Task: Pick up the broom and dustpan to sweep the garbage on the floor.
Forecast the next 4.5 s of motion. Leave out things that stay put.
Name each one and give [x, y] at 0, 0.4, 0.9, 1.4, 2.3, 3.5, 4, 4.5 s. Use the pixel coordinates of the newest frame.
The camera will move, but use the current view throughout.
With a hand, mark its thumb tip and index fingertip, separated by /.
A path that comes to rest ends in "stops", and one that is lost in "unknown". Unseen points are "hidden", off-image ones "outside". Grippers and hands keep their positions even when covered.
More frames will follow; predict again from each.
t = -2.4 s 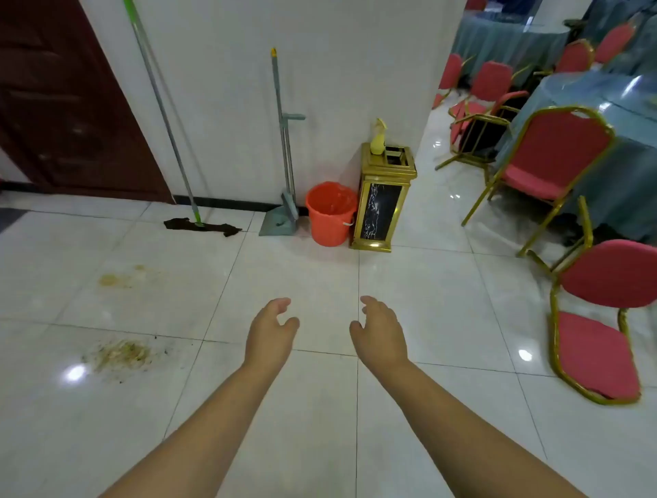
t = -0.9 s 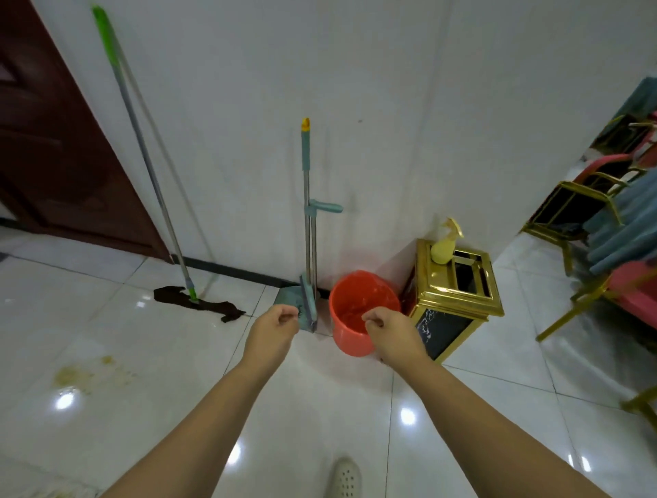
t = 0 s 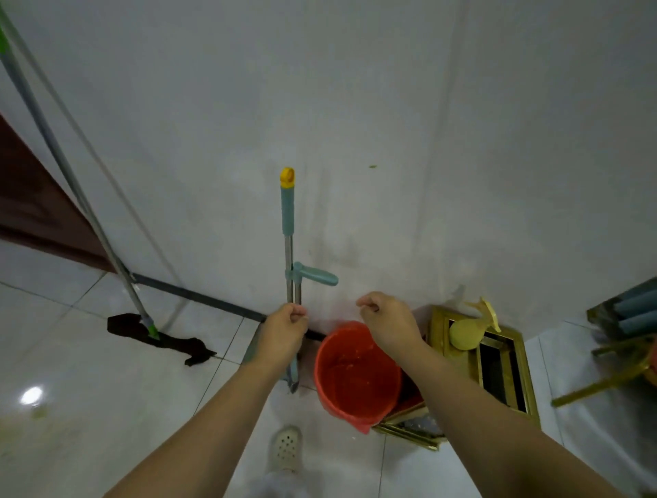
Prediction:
teal broom with yellow cap: [288, 252] [288, 252] [280, 281] [261, 282] [213, 316] outside outside outside
teal long-handled dustpan: [269, 344] [269, 344] [275, 280] [273, 305] [195, 410] outside outside outside
left hand: [303, 318]/[308, 311] [315, 283]/[317, 282] [317, 270]/[319, 271] [293, 289]/[297, 288] [219, 357]/[229, 373] outside outside unknown
right hand: [368, 307]/[357, 302] [358, 261]/[350, 260] [352, 252]/[345, 252] [344, 265]/[335, 265] [189, 301]/[220, 331] outside outside outside

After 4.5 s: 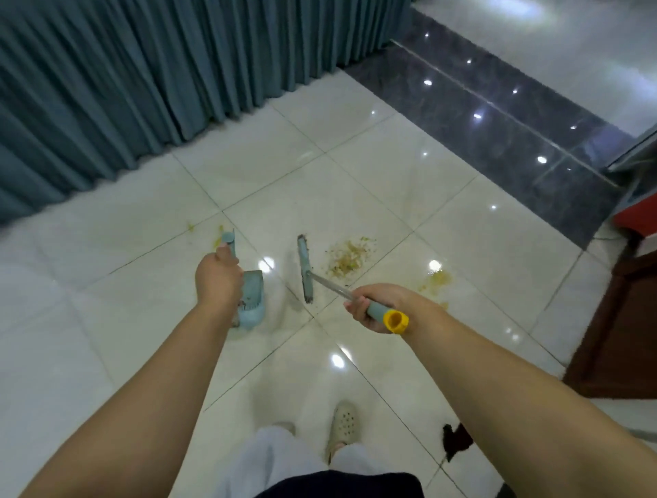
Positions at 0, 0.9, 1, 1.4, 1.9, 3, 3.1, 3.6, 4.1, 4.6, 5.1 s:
teal broom with yellow cap: [337, 289] [287, 325] [302, 313] [363, 268] [369, 270] [325, 200] [321, 196] [269, 185] [312, 159] [351, 167] [297, 132]
teal long-handled dustpan: [247, 296] [189, 348] [202, 340] [269, 288] [298, 260] [228, 164] [226, 157] [204, 129] [220, 123] [260, 117] [240, 86]
left hand: [219, 244]/[238, 267] [150, 332]/[178, 343] [165, 324]/[192, 335] [247, 275]/[257, 292] [277, 241]/[283, 260] [216, 147]/[222, 166] [215, 142]/[220, 161] [197, 119]/[202, 138] [217, 115]/[222, 133] [252, 103]/[257, 123] [234, 73]/[236, 93]
right hand: [350, 301]/[347, 301] [302, 319]/[299, 318] [320, 306]/[319, 304] [380, 266]/[378, 264] [387, 270]/[386, 270] [339, 200]/[337, 204] [335, 197]/[332, 198] [282, 185]/[279, 184] [325, 158]/[324, 155] [366, 166]/[365, 168] [310, 135]/[307, 133]

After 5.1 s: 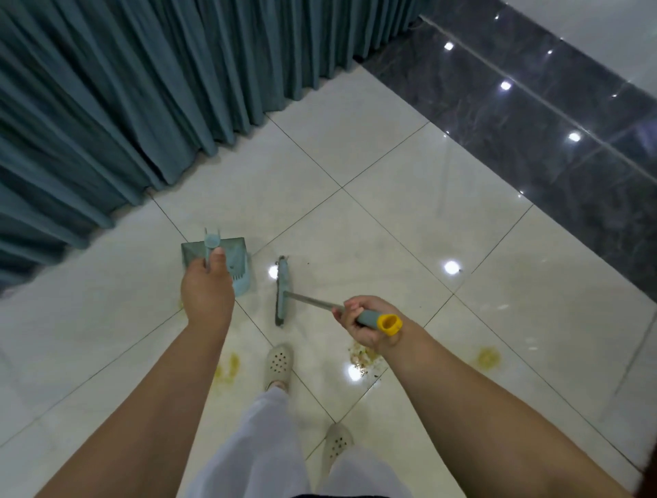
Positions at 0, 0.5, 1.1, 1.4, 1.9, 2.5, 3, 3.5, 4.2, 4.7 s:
teal broom with yellow cap: [323, 304] [306, 247] [392, 291] [389, 269] [351, 186] [429, 166] [474, 215] [486, 204] [460, 101] [492, 128]
teal long-handled dustpan: [225, 261] [197, 188] [276, 178] [297, 167] [314, 112] [372, 94] [418, 94] [440, 116] [439, 48] [468, 46]
left hand: [211, 246]/[219, 268] [207, 176]/[212, 198] [282, 172]/[276, 193] [300, 161]/[294, 182] [317, 107]/[312, 131] [368, 82]/[362, 102] [425, 89]/[413, 110] [445, 87]/[430, 111] [443, 40]/[437, 42] [470, 44]/[464, 46]
right hand: [345, 309]/[340, 307] [321, 254]/[317, 251] [414, 301]/[413, 302] [408, 284]/[407, 281] [365, 197]/[363, 194] [446, 174]/[450, 168] [494, 228]/[495, 225] [503, 217]/[507, 210] [469, 111]/[471, 108] [512, 134]/[507, 138]

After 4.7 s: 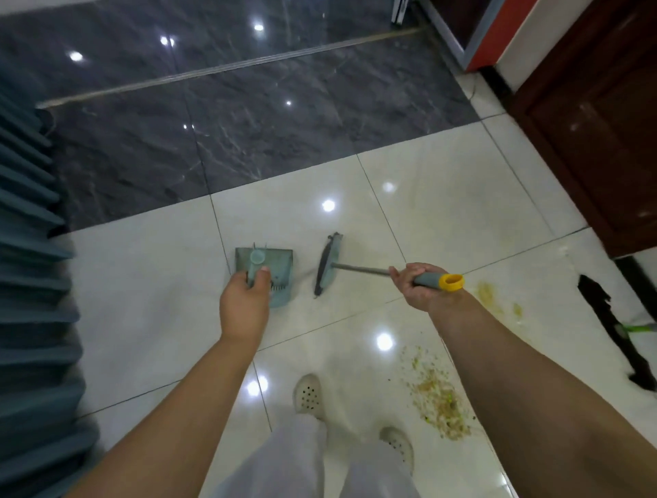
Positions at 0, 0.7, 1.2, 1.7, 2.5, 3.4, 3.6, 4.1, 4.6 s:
teal broom with yellow cap: [375, 271] [474, 319] [524, 447] outside [441, 446] outside outside outside outside
teal long-handled dustpan: [266, 273] [382, 287] [460, 367] [474, 400] [371, 402] [408, 435] [403, 439] [436, 455] outside
left hand: [261, 265]/[265, 284] [385, 294]/[385, 313] [461, 358]/[458, 384] [479, 384]/[468, 394] [385, 392]/[380, 416] [420, 429]/[409, 436] [419, 428]/[404, 440] [468, 463]/[448, 474] [609, 496]/outside
right hand: [407, 267]/[399, 264] [518, 339]/[495, 325] [559, 486]/[548, 463] outside [464, 466]/[460, 454] outside outside outside outside

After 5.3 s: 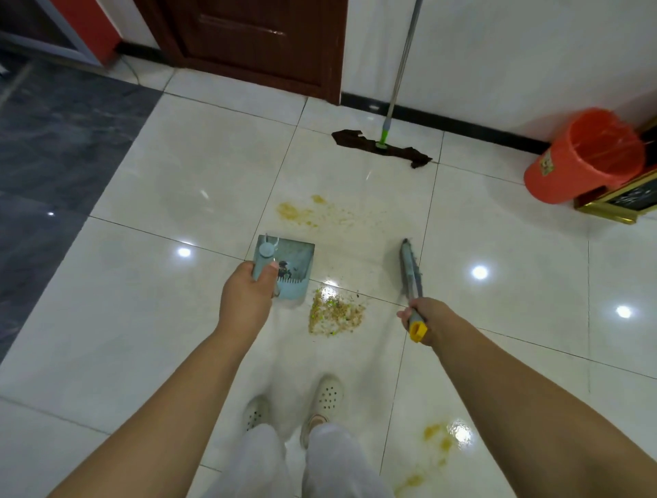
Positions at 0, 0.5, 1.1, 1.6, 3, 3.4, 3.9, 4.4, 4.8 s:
teal broom with yellow cap: [415, 293] [334, 326] [314, 318] [286, 310] [353, 398] [338, 400] [347, 460] [359, 381] [310, 392]
teal long-handled dustpan: [284, 267] [234, 277] [161, 293] [141, 307] [188, 354] [192, 363] [215, 405] [198, 358] [171, 319]
left hand: [271, 260]/[270, 279] [225, 263]/[223, 284] [147, 273]/[149, 295] [139, 291]/[140, 313] [185, 329]/[180, 352] [199, 343]/[194, 370] [214, 384]/[214, 400] [194, 340]/[191, 362] [174, 301]/[172, 320]
right hand: [409, 305]/[409, 305] [330, 354]/[330, 352] [316, 343]/[312, 345] [290, 336]/[290, 334] [358, 427]/[358, 431] [341, 424]/[342, 426] [356, 491]/outside [360, 400]/[361, 402] [310, 423]/[316, 426]

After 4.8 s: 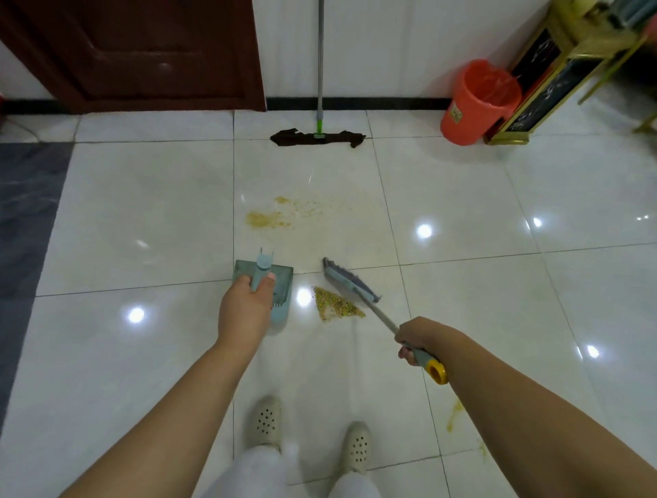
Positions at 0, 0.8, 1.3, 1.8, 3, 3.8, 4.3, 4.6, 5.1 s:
teal broom with yellow cap: [387, 321] [384, 347] [323, 328] [325, 321] [397, 349] [373, 357] [364, 388] [371, 415] [363, 383]
teal long-handled dustpan: [267, 289] [232, 303] [220, 320] [230, 327] [315, 386] [310, 388] [307, 400] [302, 418] [290, 443]
pile of yellowish crumbs: [335, 305] [335, 305] [294, 309] [287, 308] [330, 327] [331, 333] [316, 360] [312, 380] [284, 438]
left hand: [265, 271]/[265, 291] [220, 279]/[212, 306] [208, 293]/[205, 319] [226, 295]/[220, 321] [296, 355]/[295, 382] [284, 359]/[283, 384] [280, 370]/[280, 396] [274, 390]/[277, 413] [258, 426]/[262, 451]
right hand: [400, 342]/[403, 345] [387, 365]/[386, 369] [329, 338]/[324, 342] [338, 329]/[331, 333] [416, 370]/[415, 373] [387, 378]/[388, 379] [380, 408]/[383, 409] [397, 427]/[397, 431] [380, 398]/[385, 400]

